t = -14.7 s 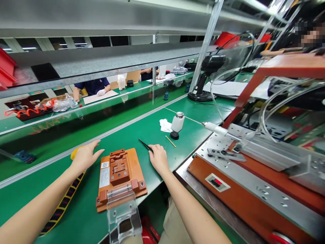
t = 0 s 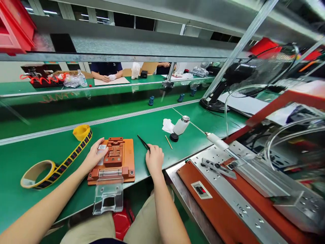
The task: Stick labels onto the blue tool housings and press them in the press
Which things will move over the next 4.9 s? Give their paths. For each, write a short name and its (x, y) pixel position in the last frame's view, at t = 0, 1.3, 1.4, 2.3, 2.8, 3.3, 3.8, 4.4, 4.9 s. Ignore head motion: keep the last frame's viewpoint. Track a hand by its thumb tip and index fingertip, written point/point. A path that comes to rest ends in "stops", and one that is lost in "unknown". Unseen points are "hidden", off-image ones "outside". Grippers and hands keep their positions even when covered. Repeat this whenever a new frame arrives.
blue tool housing: (151, 101) hidden hidden (97, 130) (101, 139) (109, 147) (112, 149) stops
black tweezers: (144, 143) (162, 147) (162, 147) (162, 147) (162, 147) (162, 147) (162, 147) (160, 144) (165, 140)
yellow label strip roll: (63, 165) (63, 165) (63, 165) (63, 165) (63, 165) (63, 165) (63, 165) (68, 158) (69, 161)
clear hinged jig cover: (109, 196) (109, 196) (109, 196) (109, 196) (109, 196) (105, 200) (109, 159) (112, 162) (112, 162)
left hand: (107, 148)/(105, 139) (117, 139)/(117, 134) (117, 140)/(118, 134) (96, 135)/(103, 133) (103, 138)/(109, 136) (83, 202)/(94, 201) (86, 154)/(98, 153) (90, 132)/(92, 132) (88, 128)/(87, 125)
right hand: (150, 150)/(148, 145) (147, 100)/(149, 96) (146, 102)/(148, 98) (110, 136)/(113, 133) (105, 153)/(107, 129) (110, 161)/(110, 140) (116, 152)/(113, 144) (158, 148)/(160, 147) (158, 142)/(160, 143)

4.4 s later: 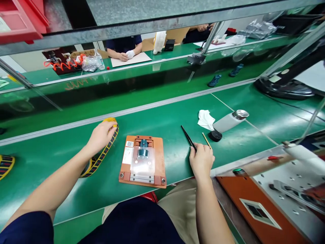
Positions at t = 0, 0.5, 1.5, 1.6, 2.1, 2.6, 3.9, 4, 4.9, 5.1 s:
black tweezers: (189, 138) (198, 136) (137, 123) (142, 123) (166, 133) (165, 135) (164, 136) (167, 134) (178, 155) (178, 155)
yellow label strip roll: (101, 155) (103, 158) (105, 172) (105, 170) (100, 163) (95, 161) stops
clear hinged jig cover: (143, 163) (143, 163) (143, 163) (143, 163) (143, 163) (143, 163) (143, 163) (143, 163) (141, 201) (144, 202)
left hand: (118, 130)/(119, 128) (115, 123)/(113, 120) (109, 139)/(110, 139) (111, 136)/(111, 139) (118, 136)/(110, 130) (140, 183)/(144, 170) (143, 180)/(147, 158) (143, 180)/(147, 158) (125, 213)/(138, 212) (134, 203)/(145, 199)
right hand: (193, 148)/(194, 146) (198, 144)/(199, 143) (119, 132)/(124, 129) (123, 131)/(128, 129) (151, 141)/(154, 141) (150, 143)/(154, 142) (149, 145)/(152, 144) (157, 139)/(158, 139) (162, 159)/(156, 151) (151, 163)/(143, 157)

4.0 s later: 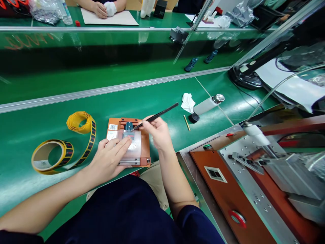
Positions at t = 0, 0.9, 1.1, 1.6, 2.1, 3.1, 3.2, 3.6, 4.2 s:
blue tool housing: (128, 130) (128, 130) (128, 130) (128, 130) (129, 132) (143, 130) (139, 132) (130, 132) (159, 135)
black tweezers: (156, 116) (168, 137) stops
clear hinged jig cover: (132, 148) (127, 181) (130, 183) (131, 183) (125, 183) stops
left hand: (129, 162)/(133, 141) (111, 194)/(125, 191) (120, 184)/(132, 180) (122, 183)/(133, 178) (119, 173)/(131, 172) (146, 120)/(146, 114) (144, 117)/(143, 118) (135, 116)/(132, 124) (157, 135)/(154, 121)
right hand: (145, 121)/(146, 120) (149, 141)/(143, 133) (137, 145)/(129, 140) (132, 141)/(125, 138) (123, 143)/(133, 135) (151, 127)/(149, 135) (148, 125)/(138, 134) (136, 134)/(132, 138) (152, 148)/(166, 130)

